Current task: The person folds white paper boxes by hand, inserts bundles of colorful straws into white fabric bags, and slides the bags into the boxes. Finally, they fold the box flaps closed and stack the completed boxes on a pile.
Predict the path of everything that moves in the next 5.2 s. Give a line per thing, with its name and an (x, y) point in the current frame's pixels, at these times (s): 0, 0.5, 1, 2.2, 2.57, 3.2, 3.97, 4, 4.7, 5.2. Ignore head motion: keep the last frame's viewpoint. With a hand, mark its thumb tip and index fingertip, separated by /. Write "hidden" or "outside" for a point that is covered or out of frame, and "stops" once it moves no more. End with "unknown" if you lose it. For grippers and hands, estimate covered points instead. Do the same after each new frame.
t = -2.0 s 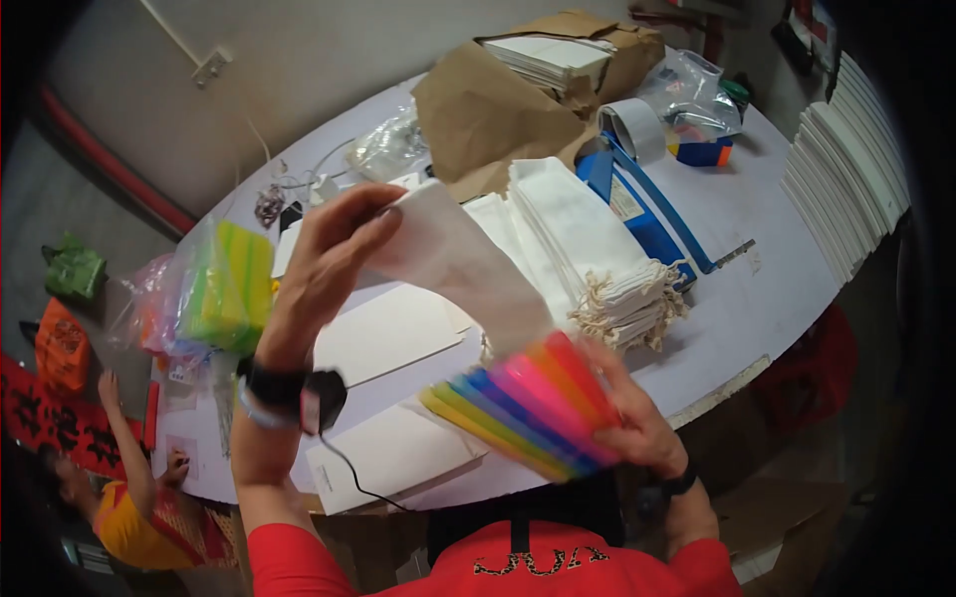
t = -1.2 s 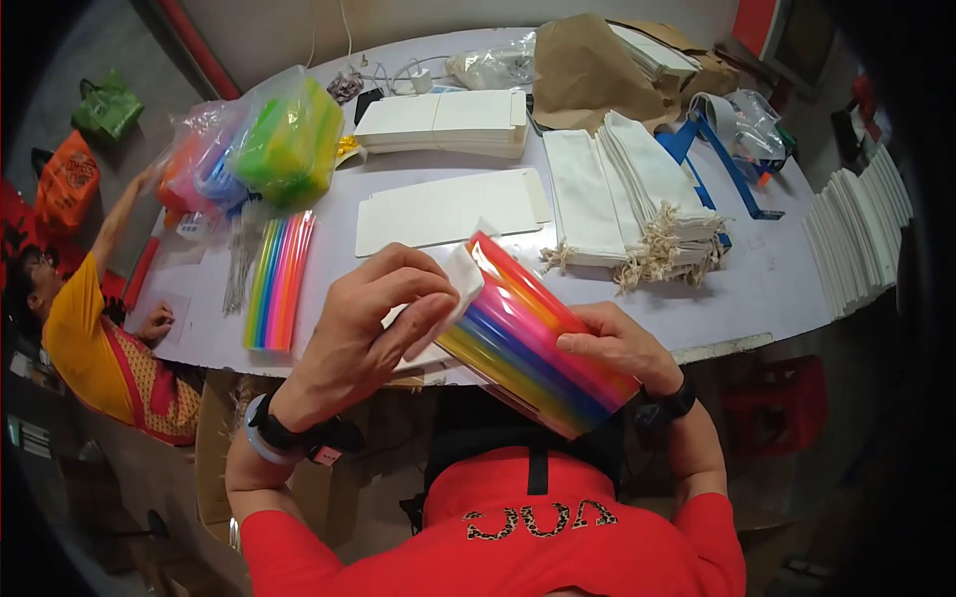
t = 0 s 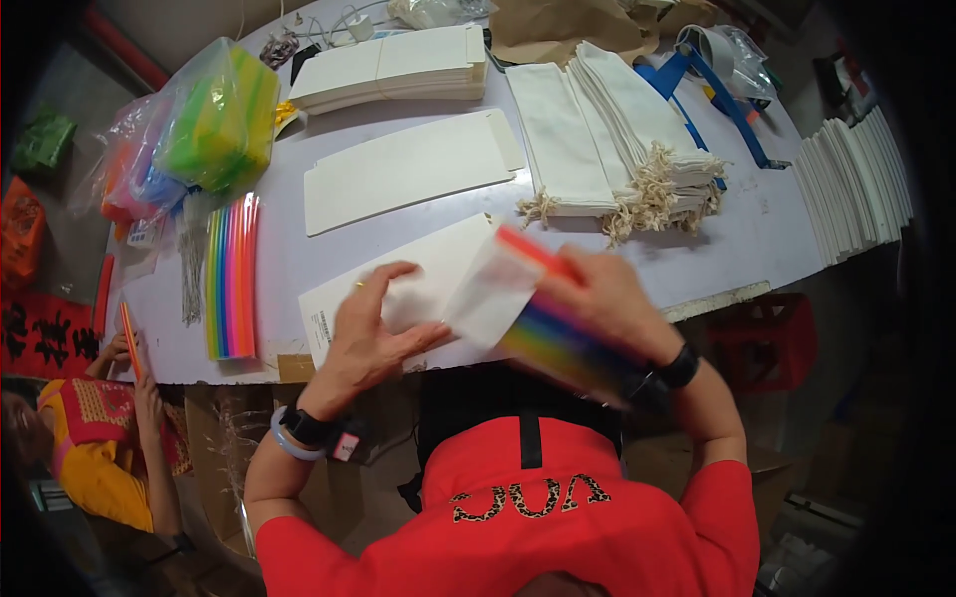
pack of colorful straws: (575, 331) (608, 268) (607, 275) hidden (734, 105) (545, 173) hidden hidden hidden hidden
white fabric drawstring bag: (490, 294) (531, 246) (536, 265) hidden hidden (422, 117) (391, 263) (392, 259) (450, 232) (450, 253)
white paper box: (403, 294) (419, 293) (411, 304) (468, 269) (508, 317) (473, 307) (439, 298) (440, 297) (444, 279) (439, 285)
left hand: (448, 327)/(426, 284) (422, 339)/(408, 258) (490, 221)/(479, 225) (640, 159)/(611, 23) (646, 270)/(656, 126) (493, 231)/(468, 125) (351, 269)/(343, 254) (357, 277)/(346, 262) (411, 277)/(432, 243) (415, 290)/(418, 251)
right hand: (536, 281)/(562, 277) (565, 223)/(593, 219) (563, 245)/(588, 235) unknown

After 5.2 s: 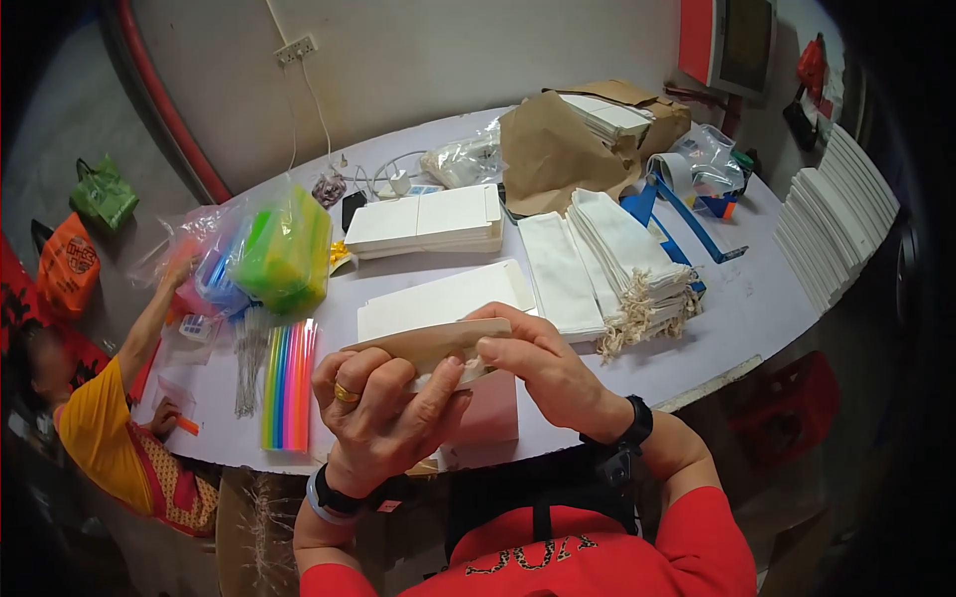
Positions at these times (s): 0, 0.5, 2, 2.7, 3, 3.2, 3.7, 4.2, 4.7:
white fabric drawstring bag: (472, 369) (426, 377) (420, 380) (426, 378) (424, 379) (419, 378) hidden hidden hidden
white paper box: (466, 391) (442, 406) (438, 402) (439, 400) (437, 402) (433, 400) (429, 408) (452, 392) (440, 393)
left hand: (451, 392)/(454, 366) (371, 393)/(340, 381) (363, 385)/(346, 380) (393, 394)/(379, 384) (393, 394)/(372, 380) (384, 392)/(331, 368) (387, 411)/(369, 394) (409, 393)/(399, 375) (409, 387)/(401, 370)
right hand: (484, 345)/(452, 334) (482, 359)/(458, 344) (486, 358)/(461, 341) (480, 348)/(461, 335) (470, 357)/(458, 336) (469, 358)/(460, 337) (472, 385)/(466, 372) (495, 352)/(479, 349) (473, 355)/(465, 349)

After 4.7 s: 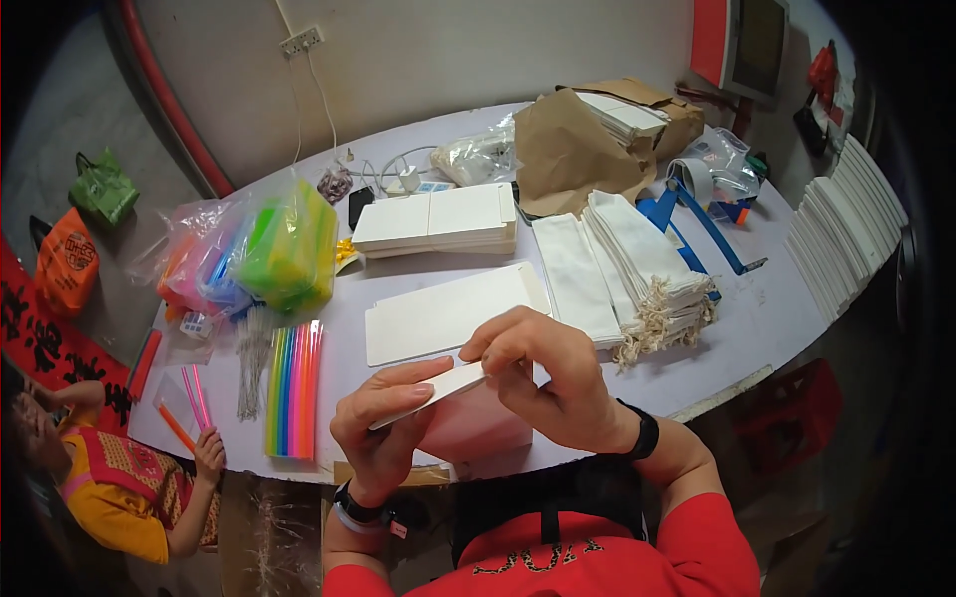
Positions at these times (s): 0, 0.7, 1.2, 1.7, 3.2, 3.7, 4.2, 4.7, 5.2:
white paper box: (466, 415) (465, 432) (462, 425) (454, 419) (544, 401) (519, 392) (539, 412) (538, 407) (548, 390)
piece of clear tape: hidden hidden hidden hidden hidden hidden (735, 211) (741, 239) (722, 334)
left hand: (431, 407)/(425, 391) (428, 439)/(436, 424) (420, 414)/(424, 394) (410, 414)/(413, 397) (532, 401)/(525, 386) (512, 394)/(499, 370) (464, 406)/(448, 378) (465, 386)/(446, 363) (507, 371)/(490, 358)
right hand: (501, 374)/(495, 369) (499, 419)/(516, 406) (488, 389)/(496, 377) (491, 388)/(501, 377) (565, 399)/(589, 370) (531, 393)/(549, 364) (743, 212)/(752, 212) (742, 235)/(743, 244) (726, 334)/(724, 343)

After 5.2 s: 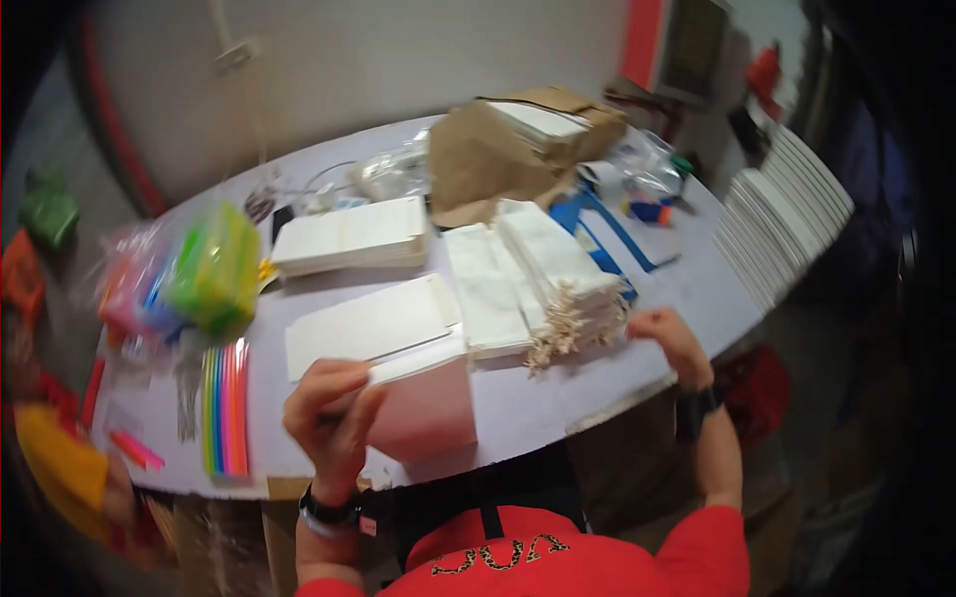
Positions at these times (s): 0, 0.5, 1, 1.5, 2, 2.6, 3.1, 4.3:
white paper box: (418, 403) (402, 414) (395, 419) (399, 425) (389, 417) (487, 333) (803, 191) (788, 211)
piece of clear tape: (627, 328) (386, 379) (369, 377) (378, 405) (367, 396) hidden hidden hidden
left hand: (378, 388)/(357, 377) (350, 385)/(355, 375) (348, 391)/(353, 376) (377, 419)/(307, 368) (372, 414)/(347, 383) (340, 252)/(380, 229) (495, 313)/(496, 308) (422, 365)/(416, 365)
right hand: (631, 328)/(630, 336) (394, 420)/(398, 408) (382, 385)/(383, 374) (407, 354)/(414, 300) (394, 404)/(356, 346) (638, 435)/(615, 400) (848, 259)/(836, 260) (809, 251)/(822, 252)

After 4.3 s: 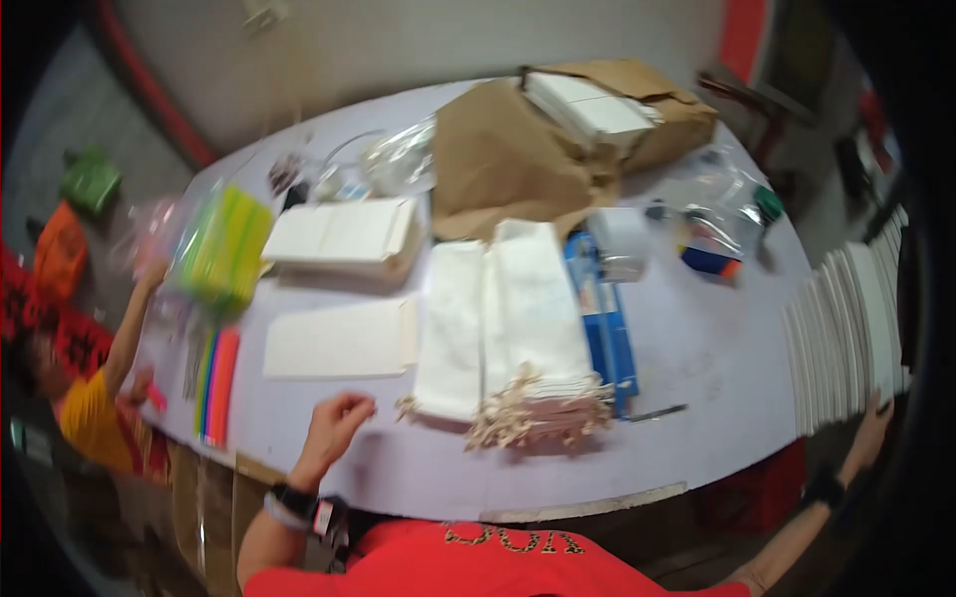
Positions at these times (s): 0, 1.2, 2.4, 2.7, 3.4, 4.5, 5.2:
white paper box: (874, 321) (861, 305) stops
white paper box: (341, 339) (342, 343) (443, 455) (387, 509) (324, 564) (321, 564) (334, 470)
left hand: (367, 407)/(368, 402) (352, 371)/(337, 313) (334, 393)/(330, 369) (296, 340)/(295, 321) (349, 568)/(338, 543) (322, 562)/(308, 547) (337, 430)/(325, 430)
right hand: (875, 386)/(887, 390) (391, 328)/(401, 318) (574, 538)/(606, 511) (498, 550)/(510, 529) (376, 567)/(373, 554) (380, 571)/(386, 559) (371, 457)/(372, 426)

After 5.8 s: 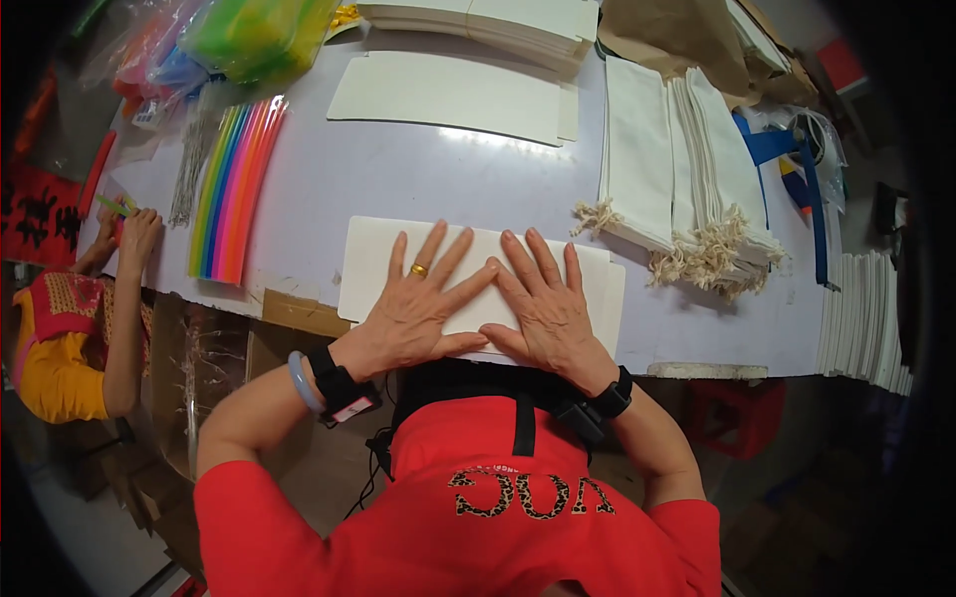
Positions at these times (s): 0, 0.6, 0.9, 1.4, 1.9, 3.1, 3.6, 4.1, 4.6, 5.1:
white paper box: (478, 291) (493, 315) (584, 279) (606, 297) (579, 215) (656, 326) (641, 317) (606, 323) (610, 296) (609, 281)
left hand: (482, 337)/(490, 270) (473, 301)/(460, 281) (466, 330)/(458, 291) (369, 285)/(275, 224) (374, 160)/(362, 113) (611, 248)/(633, 202) (587, 209)/(619, 176) (501, 255)/(532, 242) (530, 215)/(547, 177) (510, 198)/(527, 161)
right hand: (485, 326)/(495, 259) (601, 324)/(641, 278) (700, 299)/(770, 223) (693, 284)/(775, 216) (670, 223)/(710, 173) (749, 276)/(767, 252) (738, 273)/(755, 260) (698, 306)/(726, 273) (750, 224)/(783, 197) (808, 232)/(798, 243)

